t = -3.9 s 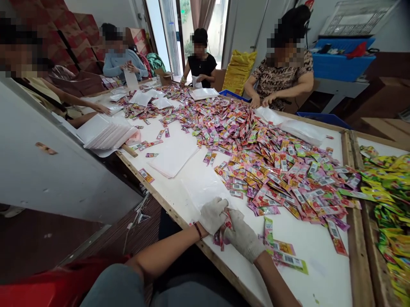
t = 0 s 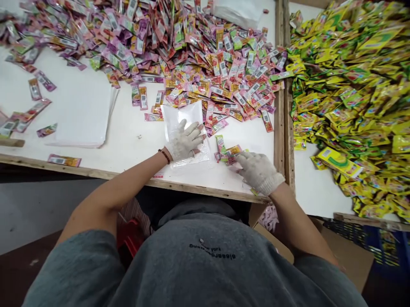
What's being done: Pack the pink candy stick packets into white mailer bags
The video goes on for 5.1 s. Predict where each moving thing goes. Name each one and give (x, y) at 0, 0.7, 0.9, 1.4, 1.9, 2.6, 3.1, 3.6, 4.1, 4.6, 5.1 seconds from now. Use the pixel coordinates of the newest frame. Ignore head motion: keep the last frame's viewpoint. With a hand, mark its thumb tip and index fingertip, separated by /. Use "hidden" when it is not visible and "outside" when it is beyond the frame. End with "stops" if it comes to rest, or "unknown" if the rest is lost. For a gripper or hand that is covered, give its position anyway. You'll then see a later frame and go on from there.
white mailer bag: (184, 130) (184, 131) (184, 130) (180, 144) hidden hidden hidden hidden hidden hidden hidden
bunch of pink candy stick packets: hidden hidden hidden hidden hidden (183, 135) (179, 136) (182, 142) (185, 138) (187, 125) (188, 131)
left hand: (198, 149)/(205, 140) (173, 155)/(176, 155) (174, 151)/(171, 150) (173, 158)/(180, 147) unknown
right hand: (235, 167)/(229, 163) (205, 146)/(204, 149) (203, 144)/(203, 145) (197, 157)/(204, 155) (198, 131)/(200, 120) (214, 141)/(217, 139) (217, 126)/(214, 123) (215, 134)/(218, 129) (217, 138)/(217, 134) (222, 155)/(220, 152) unknown

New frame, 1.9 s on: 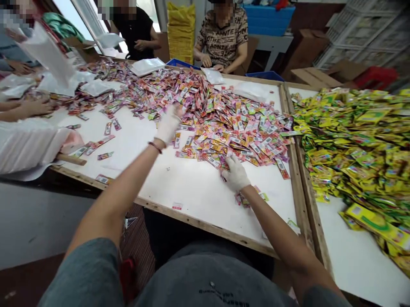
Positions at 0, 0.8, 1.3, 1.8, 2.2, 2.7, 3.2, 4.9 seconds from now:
bunch of pink candy stick packets: hidden (208, 170) (203, 170) (205, 176) (209, 173) (212, 163) (212, 167) (213, 167)
right hand: (221, 168)/(223, 160) (234, 179)/(238, 178) (238, 166)/(235, 163) (236, 173)/(239, 169) (238, 177)/(237, 173) (242, 194)/(240, 191) unknown

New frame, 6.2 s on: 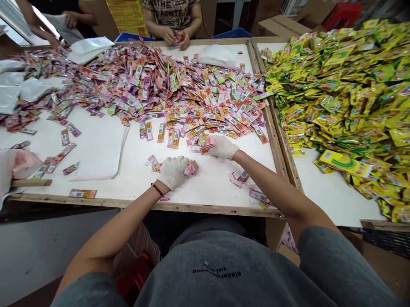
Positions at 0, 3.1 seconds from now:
bunch of pink candy stick packets: (190, 168) (204, 151)
left hand: (187, 171)/(186, 165) (201, 151)/(205, 134)
right hand: (208, 150)/(206, 147) (198, 164)/(198, 150)

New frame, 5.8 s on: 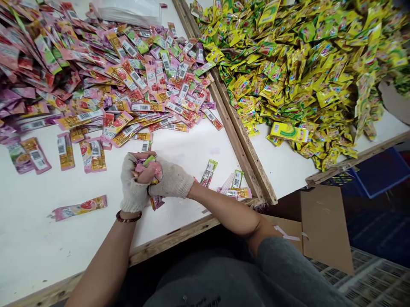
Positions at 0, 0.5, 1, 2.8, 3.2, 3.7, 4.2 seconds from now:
bunch of pink candy stick packets: (148, 171) (148, 169) (149, 168) (151, 199) (159, 183) (151, 215) (166, 210)
white mailer bag: hidden hidden hidden outside (116, 216) (95, 224) (80, 233)
left hand: (157, 166)/(147, 158) (162, 163)/(150, 156) (160, 161)/(150, 157) outside (131, 216)/(132, 209) (138, 208)/(138, 211) (138, 200)/(142, 204)

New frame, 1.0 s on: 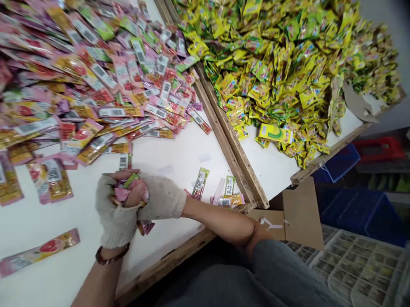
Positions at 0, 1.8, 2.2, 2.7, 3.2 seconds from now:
bunch of pink candy stick packets: (131, 190) (136, 227) (145, 208) (138, 243) (155, 232)
white mailer bag: hidden hidden (91, 254) (61, 275) (36, 297)
left hand: (144, 183)/(131, 178) outside (112, 249)/(114, 239) (120, 240)/(122, 243) (120, 232)/(125, 235)
right hand: (129, 213)/(122, 194) (135, 241)/(117, 230) (138, 225)/(130, 204) (147, 245)/(142, 229) (142, 242)/(133, 227)

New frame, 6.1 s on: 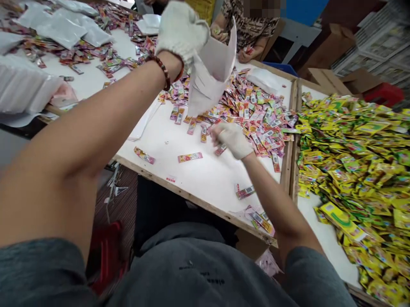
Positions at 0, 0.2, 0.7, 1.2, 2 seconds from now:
white mailer bag: (211, 75) (212, 95) (194, 144) (204, 164) (214, 154)
single pink candy stick packet: (190, 157) (187, 156) (214, 168) hidden hidden
left hand: (198, 31)/(197, 41) (198, 52)/(197, 61) (202, 159)/(204, 160) (211, 151)/(214, 145) (221, 174)/(227, 166)
right hand: (213, 130)/(208, 134) (192, 160)/(192, 157) (216, 170)/(217, 177) (210, 179)/(208, 177) (217, 190)/(213, 190)

